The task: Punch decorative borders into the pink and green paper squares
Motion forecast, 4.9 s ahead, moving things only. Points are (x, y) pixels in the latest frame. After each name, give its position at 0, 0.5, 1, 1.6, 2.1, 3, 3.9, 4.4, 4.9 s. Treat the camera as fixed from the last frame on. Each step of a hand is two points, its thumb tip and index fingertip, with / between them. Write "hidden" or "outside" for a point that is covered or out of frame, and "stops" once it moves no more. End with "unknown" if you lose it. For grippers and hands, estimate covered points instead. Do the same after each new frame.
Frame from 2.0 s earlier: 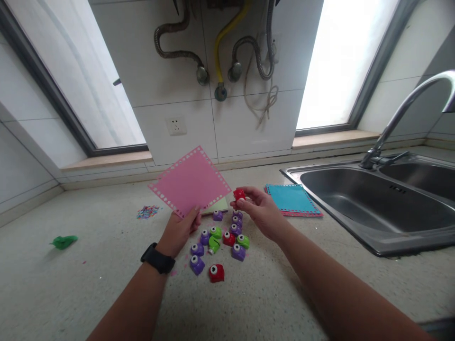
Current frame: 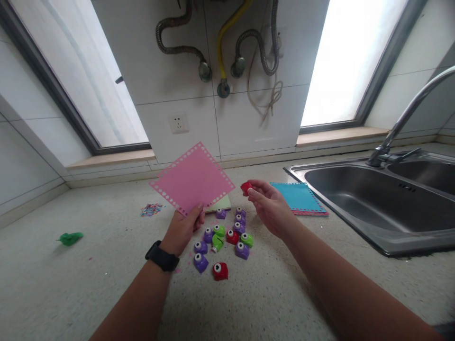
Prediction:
pink paper square with punched border: (193, 180) (192, 181) (194, 183) (204, 184) stops
red craft punch: (246, 189) (244, 193) (243, 196) (237, 203) stops
left hand: (202, 204)/(202, 220) (203, 205)/(203, 220) (204, 206)/(204, 223) (208, 209)/(199, 229) (211, 211)/(204, 229) (213, 212)/(205, 228) (212, 212)/(204, 229) (213, 213)/(205, 228) (210, 211)/(202, 227)
right hand: (248, 190)/(248, 184) (241, 203)/(243, 190) (240, 202)/(240, 194) (237, 202)/(234, 204) (236, 202)/(236, 206) (236, 202)/(237, 207) (235, 203)/(237, 208) (235, 204)/(239, 209) (237, 199)/(237, 204)

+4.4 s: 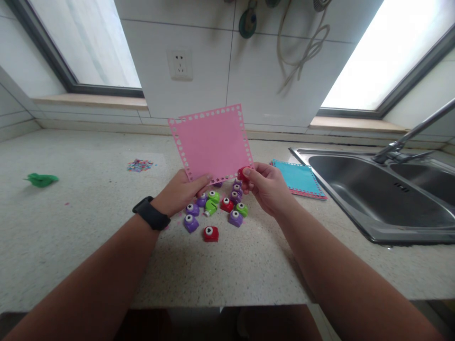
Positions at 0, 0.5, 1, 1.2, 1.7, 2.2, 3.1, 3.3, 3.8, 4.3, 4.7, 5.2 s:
pink paper square with punched border: (212, 145) (209, 143) (210, 144) (210, 144) (210, 144) (212, 144) (205, 142) (204, 142) (205, 141) (210, 146) (231, 156) (256, 135)
red craft punch: (244, 174) (244, 172) (242, 173) (242, 173) (242, 174) (243, 175) (238, 179) (243, 178) (247, 184) (251, 185) stops
left hand: (214, 176)/(202, 191) (211, 173)/(199, 189) (212, 174)/(200, 191) (212, 175)/(200, 191) (214, 175)/(201, 190) (213, 176)/(201, 191) (209, 169)/(196, 189) (207, 169)/(196, 189) (207, 170)/(194, 187) (208, 173)/(194, 189) (206, 171)/(197, 188) (197, 164)/(200, 172)
right hand: (241, 170)/(244, 177) (245, 165)/(243, 171) (243, 166)/(241, 173) (243, 167)/(242, 174) (242, 169)/(243, 175) (241, 170)/(245, 176) (236, 180)/(235, 177) (239, 176)/(239, 178) (244, 180)/(245, 184) (252, 165)/(243, 170) (251, 164)/(247, 171) (267, 154)/(262, 158)

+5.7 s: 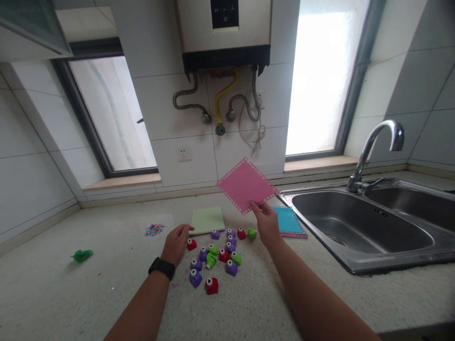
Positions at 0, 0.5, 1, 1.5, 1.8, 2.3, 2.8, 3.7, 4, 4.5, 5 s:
pink paper square with punched border: (246, 187) (223, 214) (217, 228) (229, 204) (238, 190) (236, 176) (233, 168) (227, 196) (286, 196) (283, 217) (279, 219)
left hand: (190, 226)/(194, 231) (190, 225)/(204, 238) (204, 231)/(208, 233) (169, 277)/(172, 263) (172, 293)/(178, 270) stops
right hand: (252, 203)/(250, 203) (238, 221)/(233, 208) (232, 225)/(233, 207) (240, 208)/(240, 209) (248, 196)/(248, 194) (248, 187)/(248, 186) (242, 183)/(245, 179) (239, 198)/(241, 194) (290, 206)/(291, 208) (286, 215)/(286, 218) (284, 231)/(285, 240)

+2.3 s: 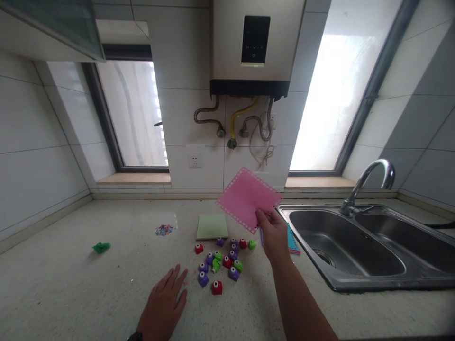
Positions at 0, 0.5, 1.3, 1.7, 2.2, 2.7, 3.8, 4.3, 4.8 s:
pink paper square with punched border: (248, 199) (247, 193) (239, 216) (287, 216) (281, 233) (278, 235) stops
light green paper square: (213, 225) (213, 225) (213, 225) (213, 225) (213, 225) (213, 225) (213, 225) (211, 215) (212, 215)
left hand: (184, 291)/(188, 272) (184, 292)/(188, 272) (183, 292)/(187, 272) (183, 292)/(187, 272) (183, 293)/(187, 273) (183, 293)/(187, 273) (199, 241)/(201, 228) (199, 233)/(203, 229) (201, 234)/(201, 222)
right hand: (258, 212)/(257, 209) (255, 210)/(256, 204) (250, 220)/(251, 216) (289, 226)/(289, 228) (284, 232)/(284, 234) (281, 246)/(281, 255) (232, 230)/(229, 226) (221, 236)/(219, 229) (230, 226)/(227, 224)

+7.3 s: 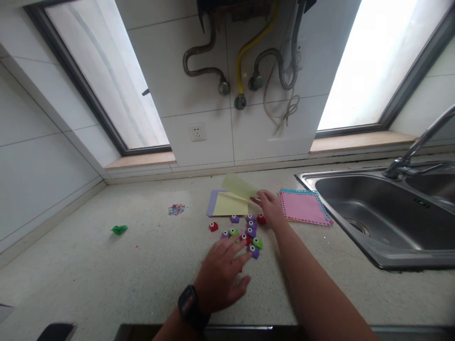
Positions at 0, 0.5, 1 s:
light green paper square: (240, 188) (251, 183) (238, 193)
bunch of purple, green and red craft punches: (240, 238) (234, 229) (224, 233)
left hand: (245, 275)/(253, 252) (233, 255)/(242, 238) (273, 257)/(273, 239)
right hand: (259, 192)/(255, 195) (272, 191)/(266, 193) (247, 207)/(243, 206)

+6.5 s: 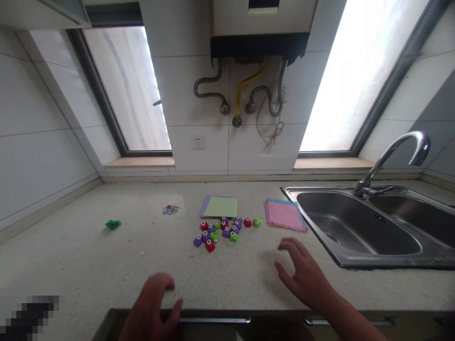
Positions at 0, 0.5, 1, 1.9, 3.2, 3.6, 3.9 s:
left hand: (180, 290)/(179, 276) (216, 242)/(210, 221) (209, 227)/(207, 213) (199, 213)/(201, 213) (201, 213)/(206, 215) (205, 215)/(210, 217) (205, 214)/(206, 216)
right hand: (279, 264)/(278, 255) (229, 241)/(233, 219) (235, 210)/(234, 209) (240, 211)/(240, 206) (241, 204)/(242, 204) (238, 206)/(238, 206) (234, 207)/(236, 208)

